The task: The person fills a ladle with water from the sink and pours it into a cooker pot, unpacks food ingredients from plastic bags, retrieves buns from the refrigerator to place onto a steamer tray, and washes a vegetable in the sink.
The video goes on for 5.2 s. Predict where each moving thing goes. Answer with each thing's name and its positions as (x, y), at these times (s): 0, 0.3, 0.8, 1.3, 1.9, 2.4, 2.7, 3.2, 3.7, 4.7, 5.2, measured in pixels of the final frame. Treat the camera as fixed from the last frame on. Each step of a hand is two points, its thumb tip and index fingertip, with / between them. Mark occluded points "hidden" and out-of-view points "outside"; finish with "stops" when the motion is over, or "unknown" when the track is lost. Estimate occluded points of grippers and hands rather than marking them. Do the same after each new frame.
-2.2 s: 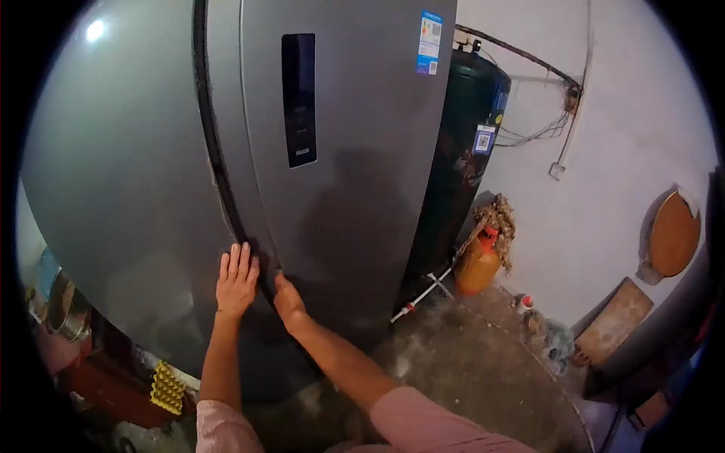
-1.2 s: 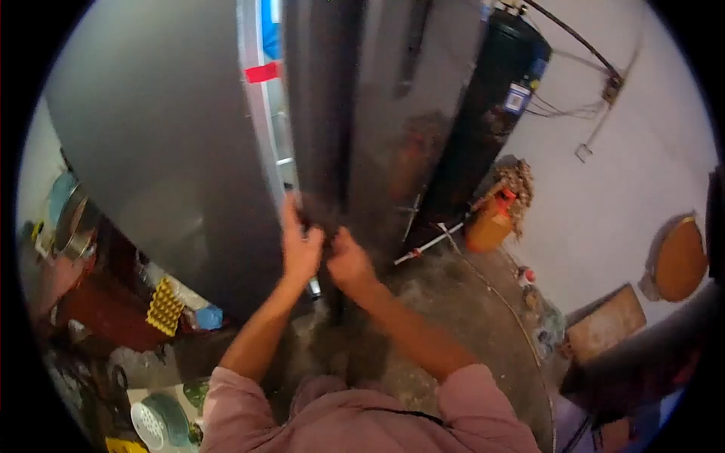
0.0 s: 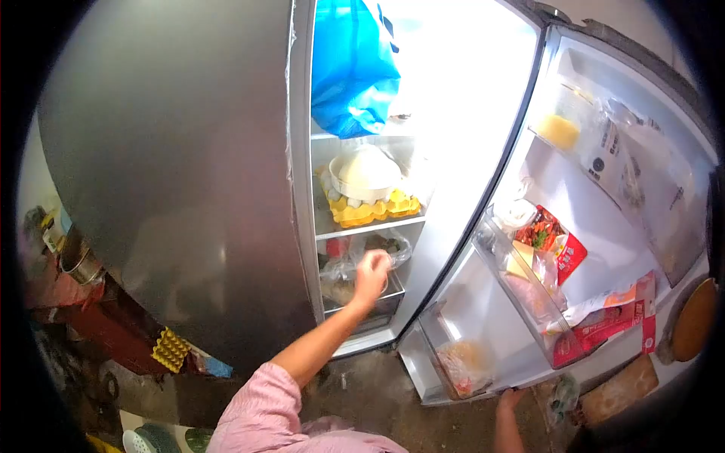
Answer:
white perforated steamer tray: (365, 181) (364, 175) (363, 175) (385, 220) (412, 355) (377, 403) (355, 408) (306, 419) (275, 448) outside outside
pale yellow steamed bun: (360, 176) (357, 172) (356, 175) (369, 233) (397, 376) (364, 425) (342, 432) (293, 436) outside outside outside
round white steamed bun: hidden hidden hidden (396, 235) (399, 327) (398, 408) (373, 410) (345, 410) (282, 404) (245, 440) (254, 441)
clear plastic bag with white bun: (372, 160) (370, 156) (367, 158) (383, 195) (418, 338) (379, 387) (352, 389) (307, 395) (251, 435) outside outside
left hand: (388, 260)/(387, 258) (367, 188)/(360, 201) (364, 188)/(361, 190) (375, 255)/(380, 246) (398, 390)/(383, 374) (372, 431)/(356, 412) (356, 438)/(339, 418) (313, 441)/(305, 424) outside/(278, 449) outside outside
right hand: (509, 385)/(518, 382) (438, 397)/(435, 399) (404, 382)/(399, 382) (410, 358)/(406, 354) (400, 384)/(415, 360) (404, 409)/(407, 390) (375, 425)/(378, 395) (354, 431)/(345, 391) (289, 413)/(282, 397) (253, 444)/(234, 422) outside/(246, 430)

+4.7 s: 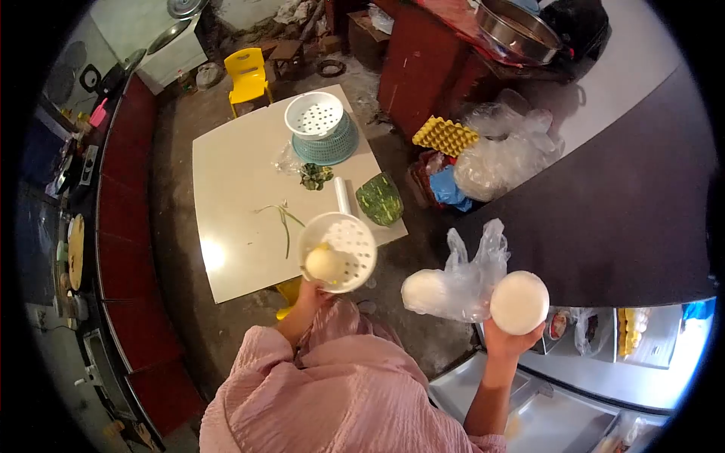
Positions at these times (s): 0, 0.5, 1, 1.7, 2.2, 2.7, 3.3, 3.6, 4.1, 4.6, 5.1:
white perforated steamer tray: (338, 251) (307, 242) (358, 265) hidden hidden hidden hidden hidden hidden hidden hidden
pale yellow steamed bun: (322, 264) (301, 258) (353, 282) hidden hidden hidden hidden hidden hidden hidden hidden
round white steamed bun: (519, 302) (517, 310) (538, 351) (593, 430) (601, 395) (611, 372) (612, 365) (612, 361) (612, 356) hidden hidden
clear plastic bag with white bun: (451, 288) (460, 296) (487, 317) (600, 364) (608, 345) (610, 350) (612, 368) (606, 359) (604, 341) (611, 354) (634, 357)
left hand: (323, 282)/(320, 268) (310, 272)/(310, 270) (481, 294)/(493, 311) (603, 350)/(606, 330) (622, 338)/(622, 323) (632, 342)/(628, 332) (623, 375)/(634, 357) (625, 345)/(615, 359) (627, 322)/(623, 334) (621, 347)/(614, 351) (655, 338)/(645, 347)
right hand: (539, 322)/(527, 284) (495, 317)/(517, 295) (555, 375)/(541, 333) (583, 447)/(602, 414) (603, 411)/(605, 379) (602, 380)/(616, 372) (602, 377)/(621, 377) (601, 376)/(615, 372) (593, 389)/(595, 384) (618, 368)/(632, 364) (643, 367)/(648, 360)

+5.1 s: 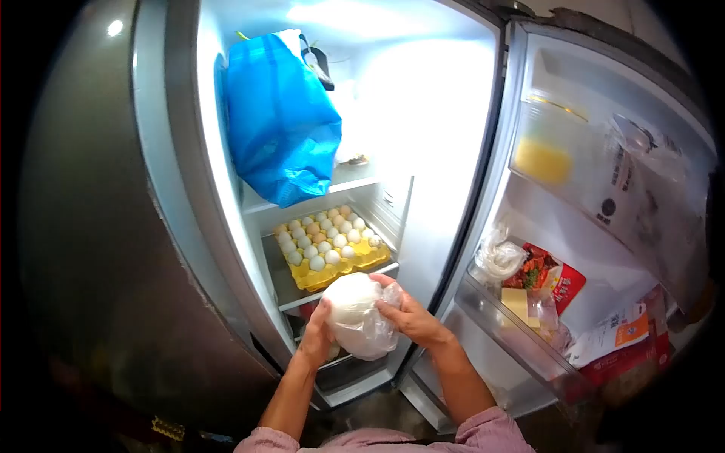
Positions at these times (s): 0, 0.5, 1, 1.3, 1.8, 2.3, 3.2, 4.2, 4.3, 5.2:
clear plastic bag with white bun: (361, 313) (365, 216) (363, 162) (377, 147) (369, 147) (367, 147) hidden hidden hidden hidden
left hand: (324, 297)/(348, 291) (323, 197)/(350, 193) (334, 159)/(336, 153) (342, 172)/(341, 167) (347, 175)/(341, 167) (348, 175)/(340, 166) (337, 371)/(346, 370) outside outside (338, 438)/(338, 439)
right hand: (375, 302)/(370, 280) (399, 194)/(393, 189) (382, 131)/(392, 123) (387, 123)/(401, 118) (383, 127)/(393, 110) (386, 133)/(414, 111) (282, 157)/(283, 128) (269, 257)/(254, 248) (275, 269)/(260, 261) (401, 290)/(394, 286)

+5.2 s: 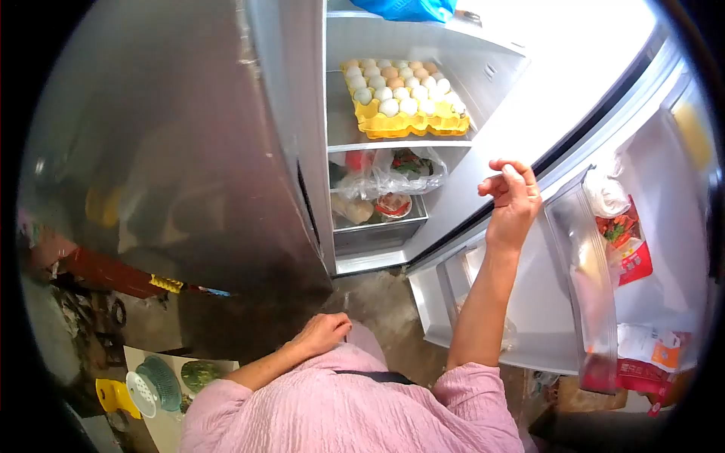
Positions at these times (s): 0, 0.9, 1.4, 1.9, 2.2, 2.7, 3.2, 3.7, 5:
left hand: (350, 326)/(348, 326) (371, 230)/(362, 216) (366, 220)/(360, 203) (365, 220)/(358, 201) (365, 214)/(357, 196) (361, 227)/(350, 209) (363, 234)/(356, 214) (366, 227)/(360, 218) (365, 223)/(363, 217)
right hand: (511, 170)/(504, 162) (408, 240)/(406, 240) (378, 271)/(376, 271) (381, 280)/(379, 280) (384, 283)/(381, 283) (375, 279)/(373, 279) (389, 229)/(387, 228) (397, 211)/(396, 209) (370, 233)/(370, 230)

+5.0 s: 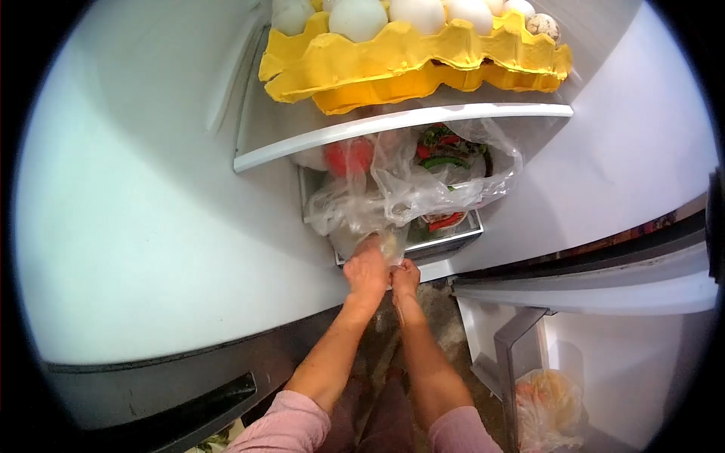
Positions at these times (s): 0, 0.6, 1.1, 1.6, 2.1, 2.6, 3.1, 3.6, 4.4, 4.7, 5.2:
clear plastic bag of flat buns: (369, 242) (372, 239) (367, 241) (360, 241) (359, 246) (361, 230) (366, 237) stops
flat golden-brown bun: (387, 243) (381, 239) (369, 243) (376, 247) (408, 264) (415, 294) (405, 329) (370, 434) outside outside outside
left hand: (379, 260)/(375, 250) (389, 254)/(369, 250) (374, 256)/(361, 246) (369, 273)/(365, 262) (379, 265)/(356, 250) (373, 233)/(365, 222) (383, 288)/(369, 274) (367, 437)/(382, 420) outside outside outside
right hand: (393, 264)/(394, 259) (397, 255)/(391, 252) (390, 262)/(390, 253) (368, 252)/(394, 238) (422, 276)/(430, 256) (429, 301)/(430, 285) (418, 338)/(424, 322) (414, 448)/(410, 441) (548, 437)/(551, 426) outside outside

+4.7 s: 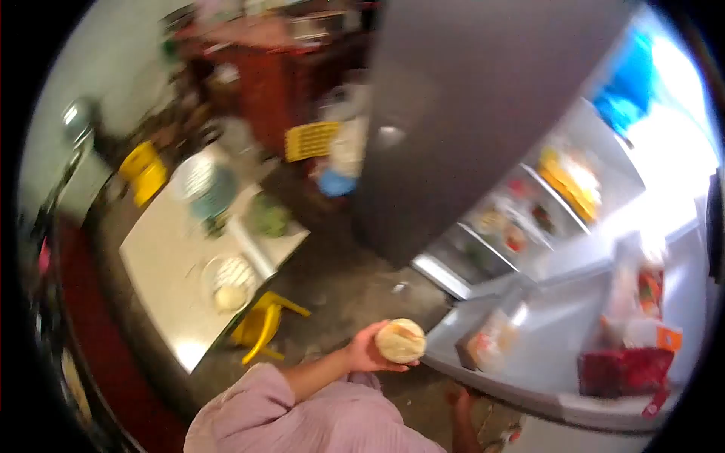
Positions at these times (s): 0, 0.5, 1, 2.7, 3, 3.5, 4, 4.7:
grey refrigerator door with display panel: (606, 328) (548, 296) (548, 296) hidden hidden hidden hidden hidden
white perforated steamer tray: (229, 282) (229, 282) (229, 282) (198, 298) (200, 288) hidden hidden hidden
pale yellow steamed bun: (229, 298) (229, 298) hidden (199, 302) (205, 290) hidden hidden hidden
flat golden-brown bun: (400, 341) (242, 343) (211, 294) (186, 312) (191, 304) hidden hidden hidden
left hand: (387, 321)/(415, 333) (228, 344)/(245, 332) (219, 297)/(203, 291) (207, 426)/(206, 423) outside (366, 418)/(369, 416) (408, 410)/(408, 407) outside
right hand: (461, 387)/(461, 386) (306, 325)/(305, 321) (258, 309)/(259, 304) (207, 327)/(207, 317) (214, 315)/(215, 313) (186, 375)/(190, 380) outside outside

